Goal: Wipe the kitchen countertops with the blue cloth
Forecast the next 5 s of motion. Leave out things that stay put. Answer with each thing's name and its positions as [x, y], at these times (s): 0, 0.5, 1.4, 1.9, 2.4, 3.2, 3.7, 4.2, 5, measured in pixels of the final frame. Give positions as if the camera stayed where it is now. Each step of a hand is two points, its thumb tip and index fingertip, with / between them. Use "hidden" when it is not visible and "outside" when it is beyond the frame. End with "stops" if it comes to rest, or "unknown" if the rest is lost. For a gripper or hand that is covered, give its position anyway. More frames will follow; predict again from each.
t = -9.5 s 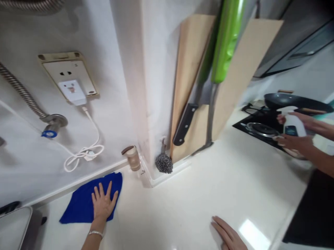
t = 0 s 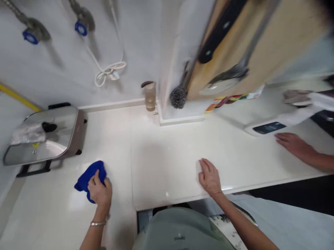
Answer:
blue cloth: [91, 179] [174, 156] [134, 173] [135, 173] [125, 174] [150, 163] [153, 154] [156, 155] [139, 161]
left hand: [104, 178]/[96, 171] [178, 165]/[184, 157] [140, 180]/[140, 171] [115, 158]/[127, 156] [112, 171]/[114, 168] [154, 167]/[153, 155] [156, 157]/[158, 147] [140, 151]/[137, 148] [150, 159]/[144, 149]

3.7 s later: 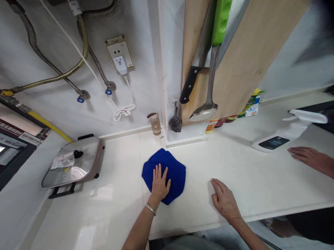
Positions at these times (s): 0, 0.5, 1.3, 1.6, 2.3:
blue cloth: [164, 176] [167, 176] [151, 183] [175, 197] [147, 172]
left hand: [167, 179]/[167, 168] [151, 173]/[149, 170] [161, 181]/[155, 171] [188, 204]/[181, 184] [154, 169]/[151, 160]

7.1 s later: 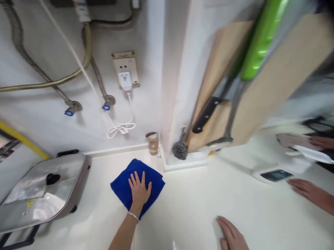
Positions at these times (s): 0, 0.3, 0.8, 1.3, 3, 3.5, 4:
blue cloth: [137, 187] [164, 212] [207, 230] [202, 243] outside outside outside
left hand: [148, 183]/[143, 173] [174, 214]/[173, 196] [216, 249]/[223, 229] outside/[210, 236] outside outside outside

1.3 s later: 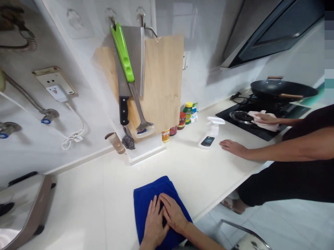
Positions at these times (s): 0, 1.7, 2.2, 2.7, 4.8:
blue cloth: [160, 211] outside outside outside [171, 218]
left hand: [165, 220]/[166, 204] outside outside outside [180, 220]/[170, 201]

